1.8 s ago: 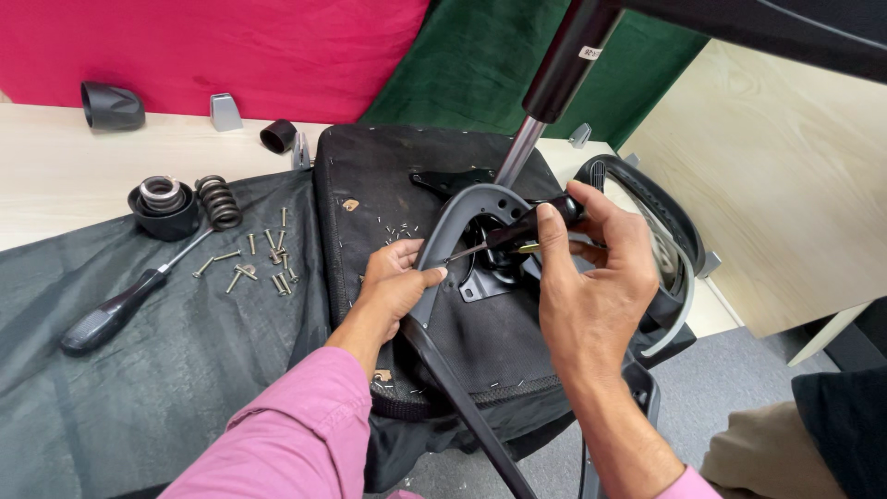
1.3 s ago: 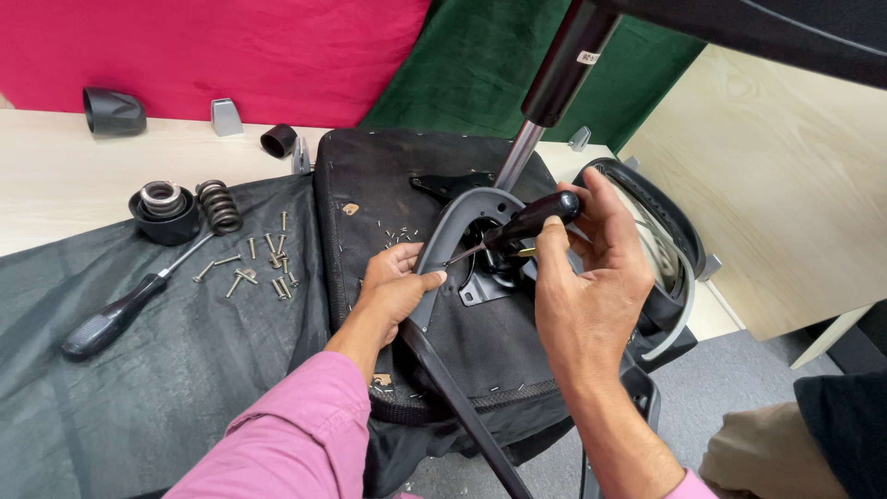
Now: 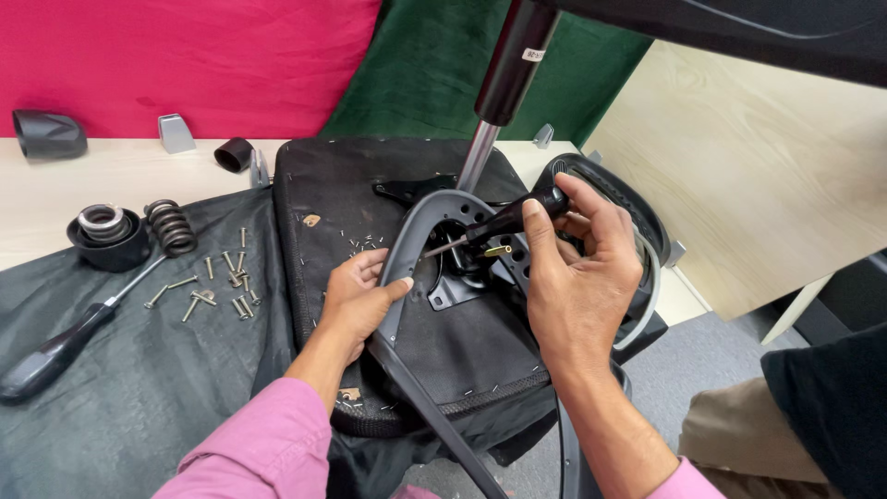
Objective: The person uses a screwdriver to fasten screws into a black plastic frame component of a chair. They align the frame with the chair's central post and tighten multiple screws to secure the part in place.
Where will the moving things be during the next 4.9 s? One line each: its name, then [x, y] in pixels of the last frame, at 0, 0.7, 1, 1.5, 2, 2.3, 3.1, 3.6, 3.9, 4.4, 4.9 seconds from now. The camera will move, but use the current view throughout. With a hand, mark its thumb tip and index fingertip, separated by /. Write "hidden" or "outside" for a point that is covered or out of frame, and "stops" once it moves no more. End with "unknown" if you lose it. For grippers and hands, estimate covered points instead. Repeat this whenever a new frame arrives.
black-handled screwdriver: [499, 225] [459, 207] [453, 204] [460, 203] [466, 222] [495, 233] [469, 280] [436, 285] [432, 292] [436, 298] [454, 321]
black plastic chair frame with holes: [383, 347] [389, 339] [386, 343] [386, 343] [394, 347] [398, 326] [403, 327] stops
left hand: [409, 283]/[396, 252] [395, 254]/[366, 238] [375, 247]/[372, 237] [323, 240]/[329, 251] [405, 301]/[380, 296] [419, 276]/[410, 281] stops
right hand: [529, 208]/[556, 179] [498, 185]/[518, 171] [489, 183]/[507, 171] [497, 183]/[518, 168] [501, 203]/[522, 186] [529, 217]/[560, 190] [478, 267]/[502, 226] [409, 296]/[444, 262] [401, 299]/[446, 278] [410, 316]/[442, 267] [451, 337]/[467, 287]

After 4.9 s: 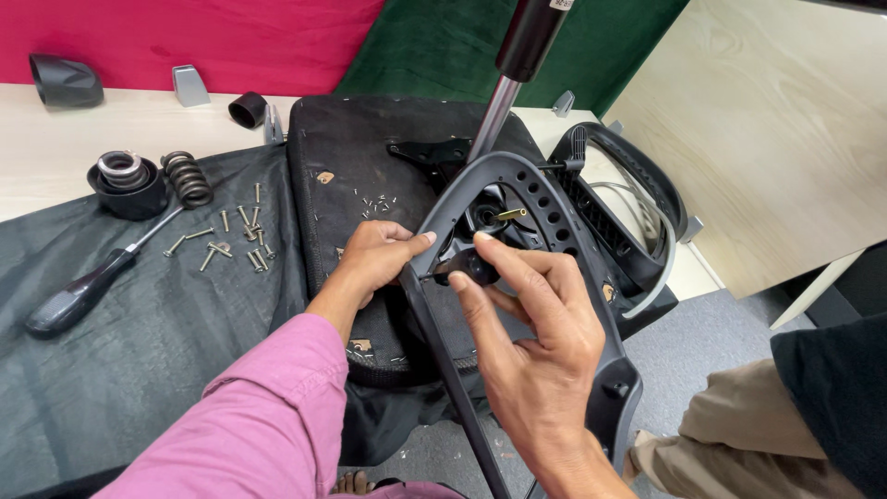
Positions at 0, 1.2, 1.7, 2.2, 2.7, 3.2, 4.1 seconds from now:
black-handled screwdriver: [464, 268] [460, 245] [481, 245] [475, 246] [468, 255] [478, 245] [471, 255]
right hand: [460, 284]/[478, 233] [471, 233]/[489, 201] [502, 257]/[536, 205] [502, 257]/[515, 212] [489, 255]/[516, 210] [504, 252]/[530, 198] [486, 260]/[516, 219]

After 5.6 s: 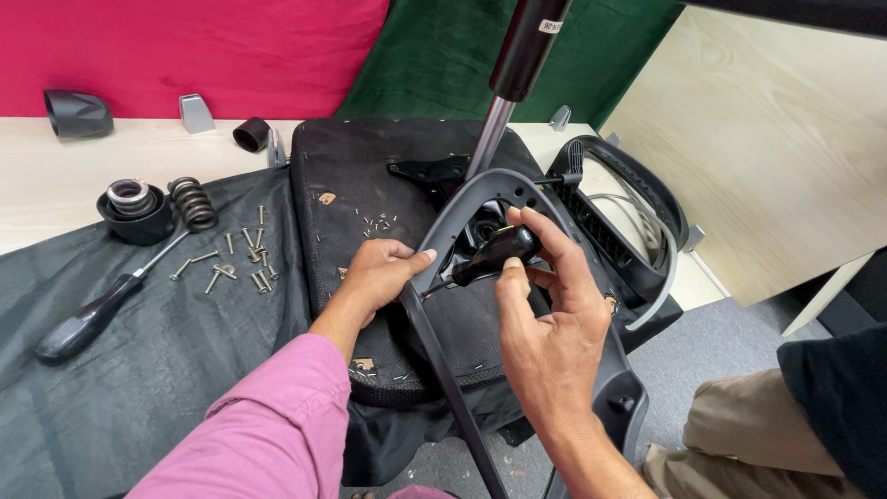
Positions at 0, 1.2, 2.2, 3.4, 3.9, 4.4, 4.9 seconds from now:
black-handled screwdriver: [481, 262] [464, 270] [481, 265] [479, 264] [470, 253] [476, 261] [474, 261]
right hand: [506, 263]/[524, 212] [480, 265]/[512, 217] [492, 265]/[537, 211] [490, 264]/[528, 212] [473, 271]/[510, 206] [499, 263]/[517, 207] [492, 250]/[523, 201]

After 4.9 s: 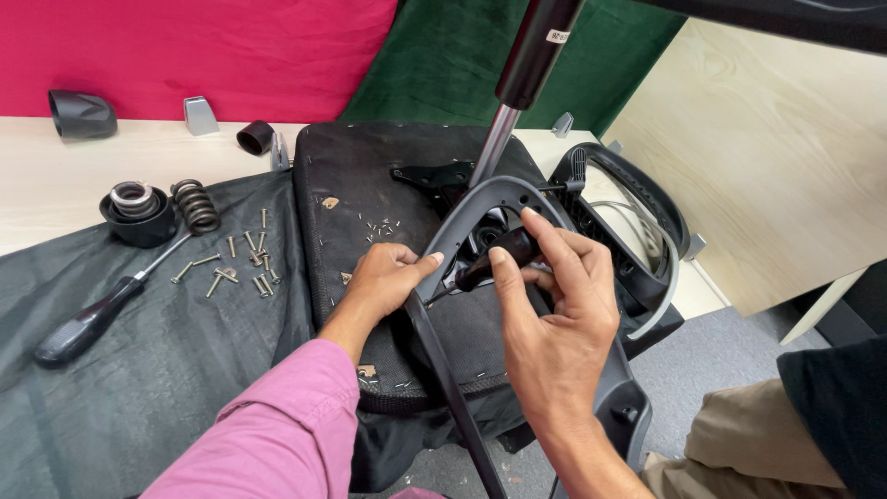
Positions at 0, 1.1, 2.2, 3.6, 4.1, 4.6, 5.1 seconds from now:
black-handled screwdriver: [480, 269] [500, 260] [492, 227] [495, 244] [504, 276] [524, 323] [587, 313]
black plastic chair frame with holes: [417, 310] [418, 311] [417, 322] [424, 320] [427, 325] [429, 322] [425, 334]
left hand: [438, 259]/[423, 273] [438, 255]/[425, 273] [429, 275]/[389, 271] [440, 276]/[400, 282] [442, 270]/[376, 244] [448, 256]/[435, 260] [459, 247]/[445, 271]
right hand: [497, 258]/[529, 210] [524, 254]/[557, 211] [535, 223]/[550, 206] [566, 247]/[557, 264] [559, 289]/[542, 298] [548, 341]/[521, 325] [574, 326]/[577, 358]

